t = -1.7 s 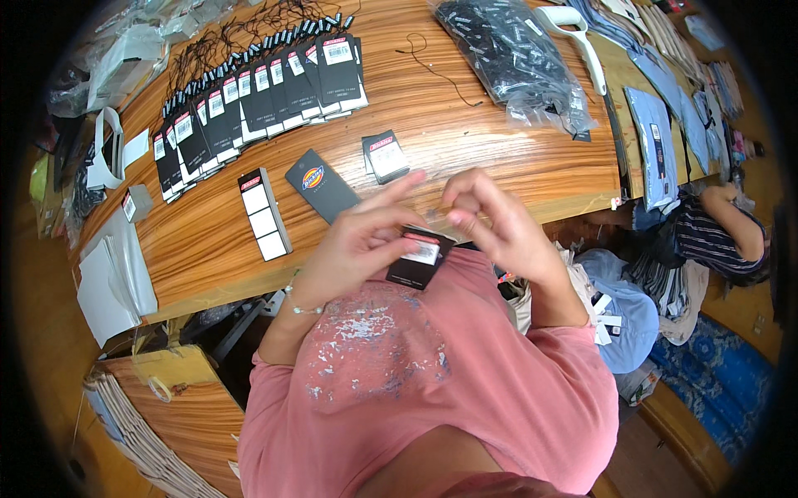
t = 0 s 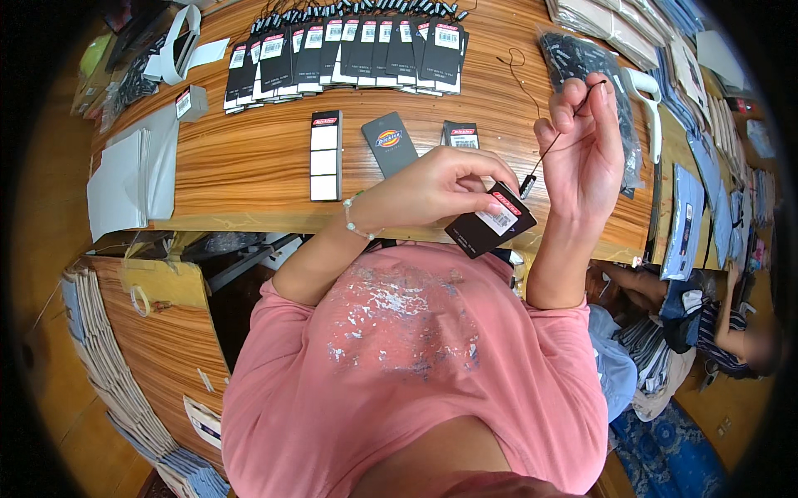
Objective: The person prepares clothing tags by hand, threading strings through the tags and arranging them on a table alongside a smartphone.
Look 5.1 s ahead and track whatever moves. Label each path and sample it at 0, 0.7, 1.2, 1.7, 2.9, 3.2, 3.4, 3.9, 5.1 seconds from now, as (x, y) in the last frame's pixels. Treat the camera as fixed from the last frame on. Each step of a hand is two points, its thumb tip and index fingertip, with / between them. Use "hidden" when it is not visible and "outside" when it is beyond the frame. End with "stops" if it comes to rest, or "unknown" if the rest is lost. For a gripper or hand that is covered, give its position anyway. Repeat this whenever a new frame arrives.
black hang tag with barcode sticker: (490, 220) (448, 153) (441, 136) (444, 132) (436, 141) (378, 100) (388, 109) (381, 197) (412, 194)
black tag string with plastic lock: (549, 149) (501, 149) (467, 145) (451, 180) (446, 186) (444, 177) (444, 182) (404, 154) (412, 139)
narrow white hang tag with black and red header: (324, 156) (324, 156) (324, 156) (324, 156) (324, 156) (324, 156) (324, 156) (324, 156) (376, 160)
left hand: (500, 211)/(514, 198) (442, 148)/(450, 121) (431, 137)/(427, 106) (440, 147)/(439, 120) (437, 160)/(443, 135) (410, 161)/(431, 147) (414, 175)/(430, 160) (351, 142)/(350, 112) (393, 166)/(388, 143)
right hand: (610, 98)/(598, 77) (507, 155)/(522, 129) (466, 147)/(485, 127) (462, 144)/(479, 111) (454, 143)/(469, 106) (451, 145)/(444, 127) (461, 132)/(453, 126) (441, 129)/(437, 102) (415, 146)/(424, 117)

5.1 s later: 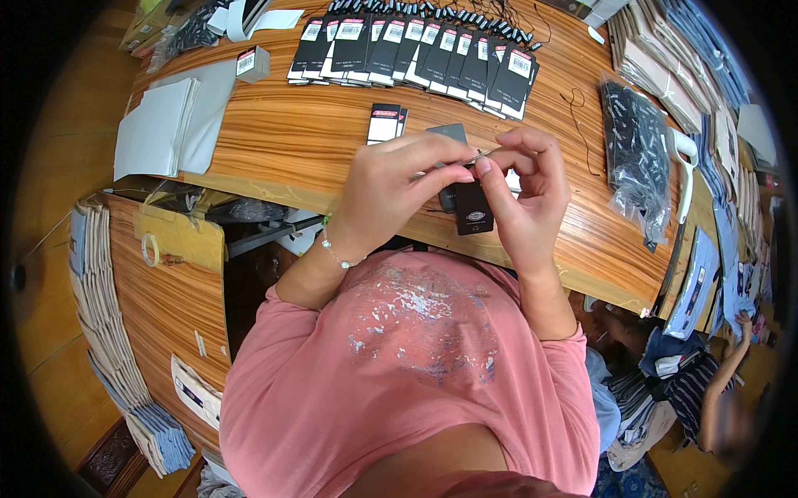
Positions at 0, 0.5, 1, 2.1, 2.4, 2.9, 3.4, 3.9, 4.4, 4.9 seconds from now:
black hang tag with barcode sticker: (473, 207) (466, 211) (469, 213) (479, 208) (485, 191) (441, 188) (448, 181) (450, 184) (451, 189) (452, 180)
black tag string with plastic lock: (484, 156) (484, 165) (475, 166) (510, 139) (520, 130) (521, 138) (514, 136) (500, 135) (513, 139) (518, 134)
narrow white hang tag with black and red header: (444, 166) (417, 131) (406, 142) (494, 184) (509, 174) (474, 197) (482, 195) (451, 206) (460, 187) (460, 181)
left hand: (460, 176)/(461, 153) (455, 182)/(472, 169) (453, 192)/(469, 181) (484, 193)/(477, 165) (503, 222)/(491, 167) (458, 147)/(478, 153) (436, 141)/(443, 136) (448, 151)/(466, 144) (456, 160)/(455, 142) (460, 165)/(455, 139)
right hand: (485, 163)/(500, 137) (494, 163)/(487, 157) (484, 162)/(482, 170) (560, 126)/(544, 116) (576, 120)/(563, 107) (600, 122)/(582, 108) (592, 118)/(582, 102) (563, 112)/(562, 88) (589, 110)/(588, 95) (602, 119)/(602, 103)

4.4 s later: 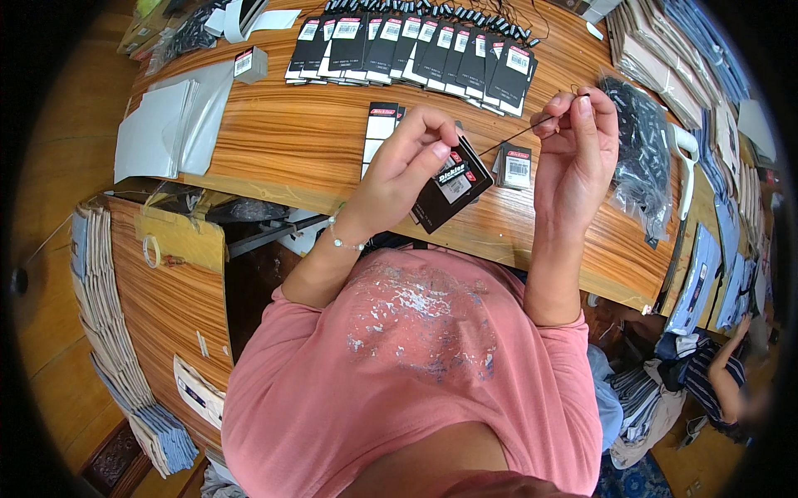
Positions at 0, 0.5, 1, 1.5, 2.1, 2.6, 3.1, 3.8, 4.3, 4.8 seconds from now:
black hang tag with barcode sticker: (450, 187) (451, 177) (454, 155) (452, 156) (477, 177) (484, 177) (485, 175) (473, 125) (436, 159) (461, 175)
black tag string with plastic lock: (512, 136) (517, 130) (500, 130) (494, 127) (457, 130) (477, 135) (467, 133) (480, 125) (458, 151) (461, 142)
narrow white hang tag with black and red header: (459, 184) (459, 179) (459, 149) (474, 146) (483, 177) (468, 231) (470, 226) (473, 118) (443, 160) (466, 180)
left hand: (455, 157)/(454, 139) (459, 162)/(454, 136) (439, 150)/(436, 127) (430, 133)/(423, 112) (455, 136)/(450, 122) (503, 193)/(486, 138) (487, 170)/(483, 128) (430, 125)/(430, 99) (434, 127)/(426, 108) (452, 130)/(444, 118)
right hand: (588, 105)/(587, 91) (602, 114)/(601, 99) (601, 122)/(599, 103) (581, 117)/(579, 102) (491, 112)/(487, 108) (477, 114)/(468, 110) (486, 102)/(477, 101) (538, 115)/(538, 107) (486, 144)/(498, 113) (471, 150)/(485, 118)

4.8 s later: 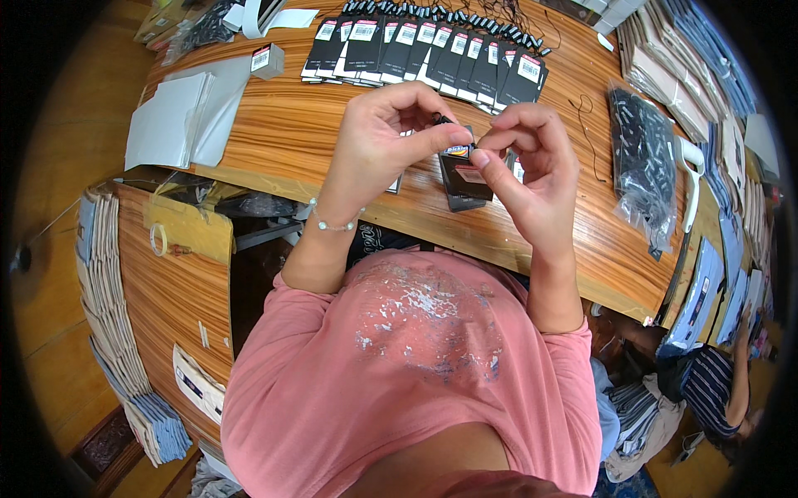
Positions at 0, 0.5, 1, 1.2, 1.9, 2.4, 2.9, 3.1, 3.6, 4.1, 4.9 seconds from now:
black hang tag with barcode sticker: (469, 177) (454, 170) (484, 133) (478, 130) (464, 163) (462, 182) (461, 178) (450, 160) (438, 163) (424, 80) (384, 39)
black tag string with plastic lock: (470, 144) (467, 141) (472, 125) (492, 125) (475, 141) (480, 165) (481, 159) (465, 136) (443, 80) (442, 31) outside
narrow white hang tag with black and red header: (474, 182) (469, 185) (487, 132) (484, 127) (470, 162) (469, 182) (469, 176) (455, 159) (437, 215) (403, 112) (379, 62)
left hand: (462, 133)/(454, 121) (464, 126)/(451, 125) (426, 98)/(421, 94) (421, 96)/(416, 91) (475, 128)/(461, 121) (488, 150)/(472, 151) (483, 143)/(470, 140) (466, 124)/(462, 112) (439, 51)/(439, 39) (417, 80)/(401, 47) (381, 33)/(371, 19)
right hand: (480, 153)/(495, 122) (476, 150)/(488, 118) (542, 118)/(552, 86) (547, 121)/(557, 95) (485, 146)/(501, 122) (486, 169)/(502, 138) (486, 162)/(490, 129) (492, 145)/(479, 105) (438, 120)/(418, 107) (461, 30)/(447, 17) outside

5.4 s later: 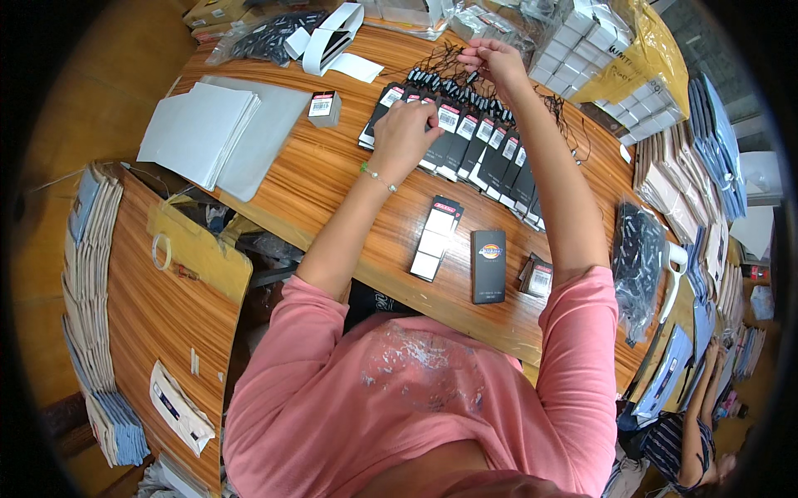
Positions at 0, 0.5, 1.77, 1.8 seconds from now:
black hang tag with barcode sticker: (440, 134) (448, 137) (458, 141) (458, 141)
black tag string with plastic lock: (471, 78) (467, 81) (485, 107) (485, 107)
left hand: (441, 132)/(431, 126) (442, 136)/(439, 125) (491, 266)/(488, 228) (491, 269)/(488, 230)
right hand: (482, 48)/(470, 43) (470, 51)/(465, 48) (541, 287)/(554, 262) (540, 288)/(554, 262)

